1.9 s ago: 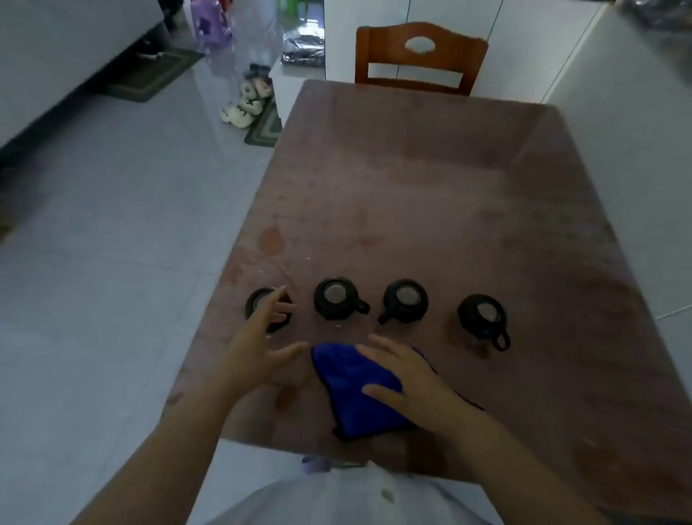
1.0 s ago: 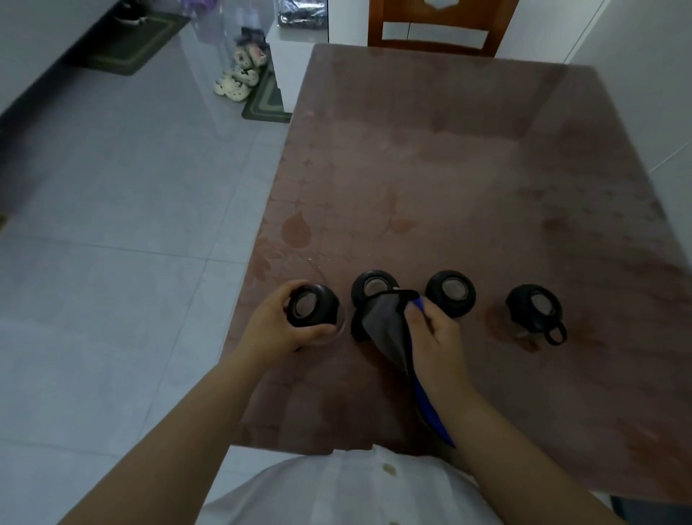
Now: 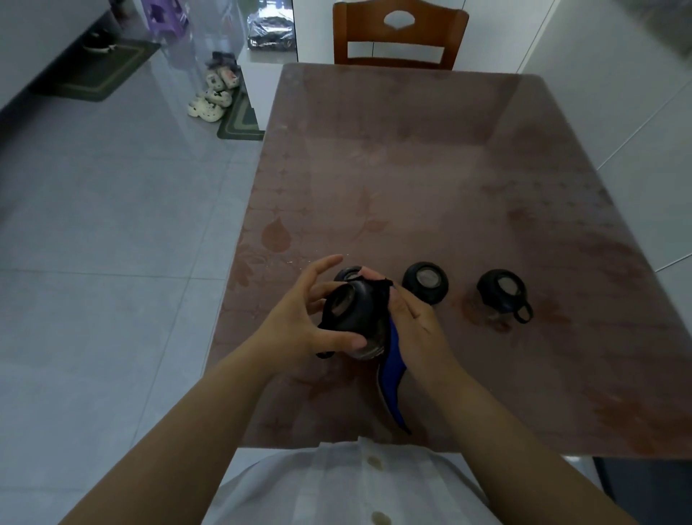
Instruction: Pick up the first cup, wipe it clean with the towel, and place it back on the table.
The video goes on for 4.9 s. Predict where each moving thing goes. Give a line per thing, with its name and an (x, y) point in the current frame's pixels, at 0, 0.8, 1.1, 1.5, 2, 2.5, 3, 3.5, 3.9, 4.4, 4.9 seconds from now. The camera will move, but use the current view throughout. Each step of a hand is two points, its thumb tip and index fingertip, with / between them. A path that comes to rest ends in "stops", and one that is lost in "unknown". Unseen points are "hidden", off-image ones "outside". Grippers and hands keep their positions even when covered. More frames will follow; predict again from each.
glass cup with black lid: (355, 314) (388, 309) (398, 308) (429, 308) (457, 301) (455, 308) (463, 313) (468, 304) (456, 290) (427, 288) (467, 308)
blue and gray towel: (391, 357) (426, 329) (451, 337) (468, 359) (503, 334) (507, 350) (512, 363) (505, 358) (509, 320) (492, 330) (502, 355)
left hand: (366, 347)/(350, 258) (416, 330)/(397, 280) (433, 338)/(383, 239) (458, 340)/(398, 223) (473, 319)/(431, 270) (483, 331)/(417, 248) (478, 334)/(431, 242) (476, 339)/(427, 248) (470, 296)/(443, 280) (440, 285)/(419, 277) (482, 339)/(433, 244)
right hand: (382, 288)/(358, 272) (404, 278)/(386, 254) (424, 279)/(394, 257) (459, 275)/(418, 259) (481, 281)/(479, 238) (481, 280)/(465, 256) (488, 274)/(456, 259) (505, 272)/(484, 233) (492, 276)/(492, 233) (480, 294)/(475, 273) (504, 273)/(459, 240)

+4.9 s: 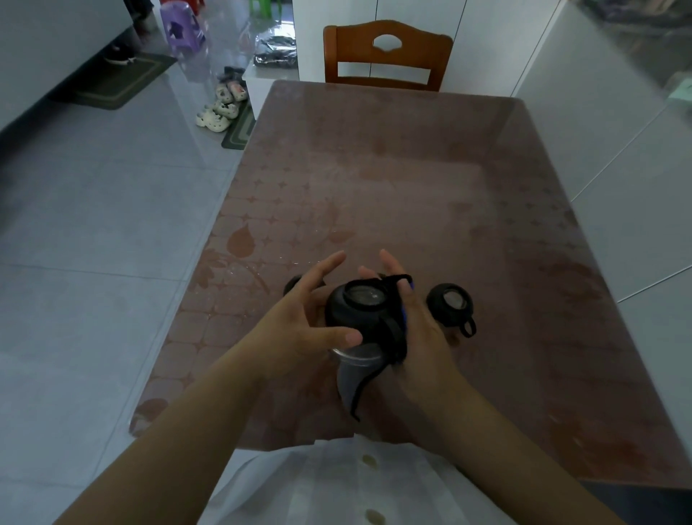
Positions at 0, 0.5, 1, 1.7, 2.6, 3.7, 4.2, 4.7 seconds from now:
glass cup with black lid: (363, 315) (386, 303) (376, 312) (361, 320) (373, 304) (382, 302) (368, 303) (372, 303)
blue and gray towel: (375, 359) (400, 343) (418, 326) (408, 324) (397, 345) (392, 349) (386, 341) (392, 343)
left hand: (366, 344)/(351, 254) (402, 328)/(390, 278) (396, 352)/(381, 280) (377, 353)/(365, 287) (378, 323)/(371, 288) (357, 285)/(347, 265) (387, 296)/(377, 277) (352, 275)/(378, 303)
right hand: (394, 283)/(372, 251) (417, 285)/(398, 259) (437, 267)/(405, 247) (403, 283)/(392, 254) (406, 275)/(379, 253) (420, 275)/(392, 257) (385, 276)/(381, 250) (403, 276)/(384, 262)

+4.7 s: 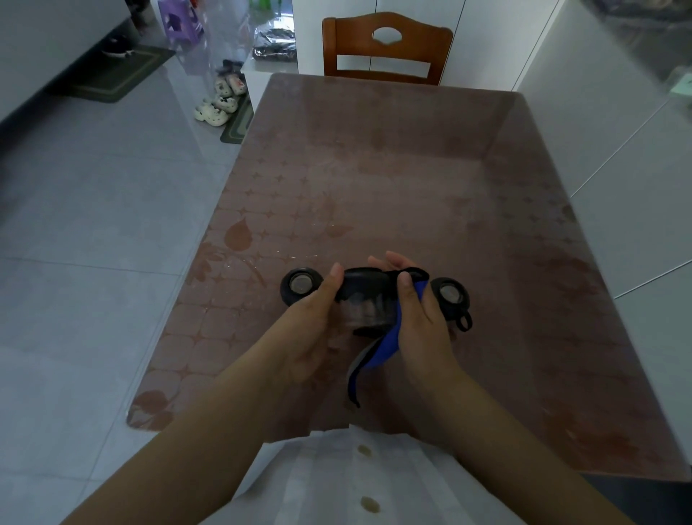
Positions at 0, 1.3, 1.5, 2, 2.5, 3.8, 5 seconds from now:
glass cup with black lid: (367, 296) (365, 293) (371, 300) (360, 305) (372, 295) (347, 286) (264, 294)
blue and gray towel: (386, 336) (388, 346) (407, 337) (409, 322) (383, 348) (374, 345) (383, 360)
left hand: (347, 268)/(373, 296) (366, 310)/(358, 281) (367, 316)/(366, 290) (368, 327)/(363, 290) (363, 307)/(360, 283) (359, 314)/(349, 277) (290, 322)/(265, 270)
right hand: (398, 269)/(379, 255) (404, 264)/(402, 228) (401, 263)/(404, 234) (435, 252)/(391, 241) (408, 264)/(371, 253) (363, 270)/(348, 246) (422, 290)/(383, 284)

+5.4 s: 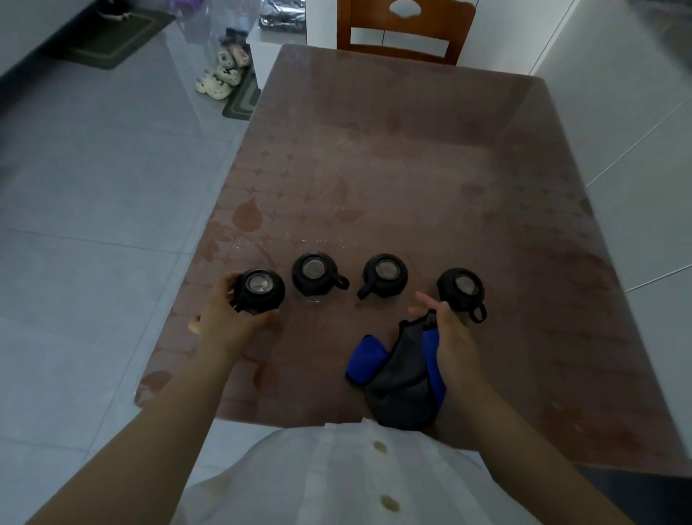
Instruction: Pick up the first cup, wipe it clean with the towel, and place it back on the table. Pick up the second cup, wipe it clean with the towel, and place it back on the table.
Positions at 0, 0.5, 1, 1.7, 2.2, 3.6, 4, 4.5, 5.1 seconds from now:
glass cup with black lid: (315, 275) (315, 275) (315, 275) (358, 289) (370, 277) (355, 311) (375, 320) stops
blue and gray towel: (402, 370) (388, 371) (394, 372) (394, 372) (394, 372) (382, 320) (415, 365) (397, 377) (413, 367)
left hand: (279, 315)/(246, 278) (303, 291)/(263, 231) (328, 294)/(322, 239) (360, 325)/(368, 205) (330, 274)/(310, 236) (383, 345)/(370, 283) (388, 364)/(380, 286) (388, 357)/(383, 285) (385, 353)/(366, 264)
right hand: (440, 300)/(409, 294) (386, 338)/(393, 308) (390, 356)/(396, 321) (368, 280)/(356, 261) (367, 288)/(370, 261) (375, 321)/(368, 282) (422, 302)/(416, 280) (398, 296)/(385, 279) (393, 304)/(385, 278)

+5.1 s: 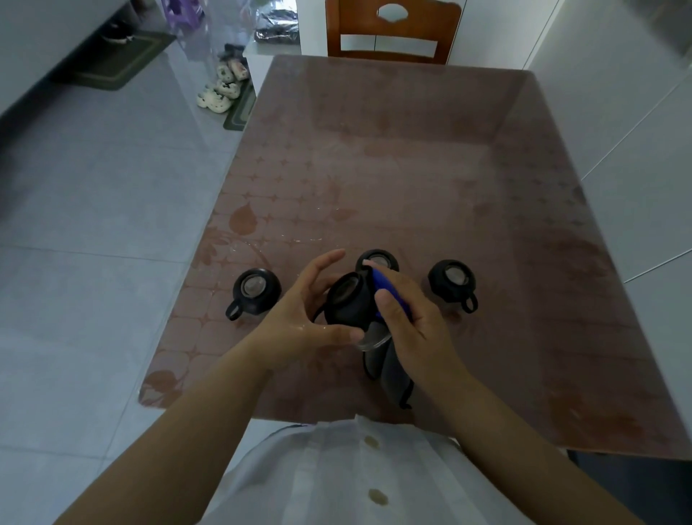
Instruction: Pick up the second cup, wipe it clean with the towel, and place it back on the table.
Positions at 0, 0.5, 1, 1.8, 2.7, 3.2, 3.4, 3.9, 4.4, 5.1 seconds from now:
glass cup with black lid: (355, 306) (363, 310) (377, 280) (359, 273) (366, 274) (368, 270) (372, 267) (371, 262) (359, 271) (389, 282)
blue and gray towel: (388, 346) (394, 360) (387, 332) (389, 319) (397, 312) (408, 303) (403, 308) (417, 298) (407, 322) (397, 344)
left hand: (366, 338)/(349, 255) (366, 347)/(354, 245) (361, 293)/(353, 259) (386, 295)/(358, 249) (387, 289)/(369, 256) (397, 296)/(370, 244) (385, 293)/(376, 239) (393, 263)/(372, 250) (369, 282)/(351, 255) (385, 293)/(374, 257)
right hand: (371, 290)/(363, 265) (390, 268)/(355, 261) (410, 268)/(397, 242) (393, 252)/(374, 225) (393, 261)/(381, 229) (405, 240)/(393, 204) (403, 231)/(405, 189) (414, 253)/(434, 212) (428, 269)/(421, 234) (419, 265)/(396, 242)

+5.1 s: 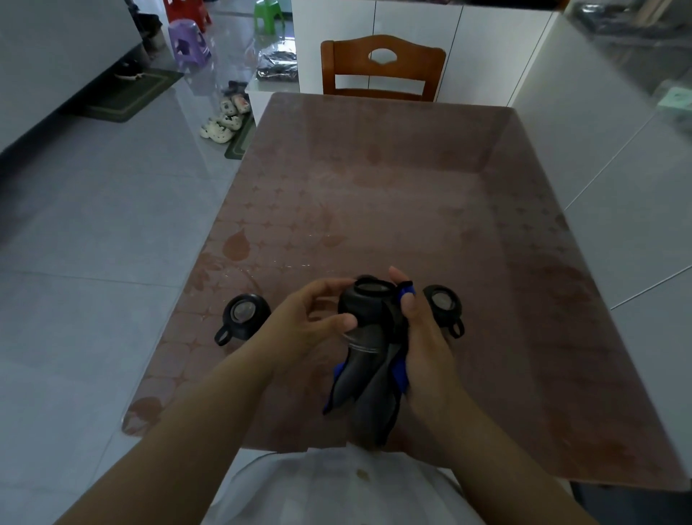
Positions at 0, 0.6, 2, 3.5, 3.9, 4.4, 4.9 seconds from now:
glass cup with black lid: (370, 308) (357, 310) (363, 333) (363, 312) (361, 314) (359, 300) (346, 300)
blue and gray towel: (375, 370) (392, 363) (405, 354) (378, 364) (378, 367) (364, 360) (359, 349)
left hand: (367, 319)/(358, 284) (372, 328)/(352, 275) (378, 368)/(357, 294) (366, 318)/(357, 295) (369, 323)/(332, 278) (382, 298)/(365, 279) (367, 294)/(351, 293)
right hand: (395, 292)/(377, 269) (411, 299)/(389, 278) (380, 288)/(353, 277) (398, 296)/(370, 268) (399, 290)/(371, 279) (392, 293)/(390, 261) (370, 284)/(345, 254)

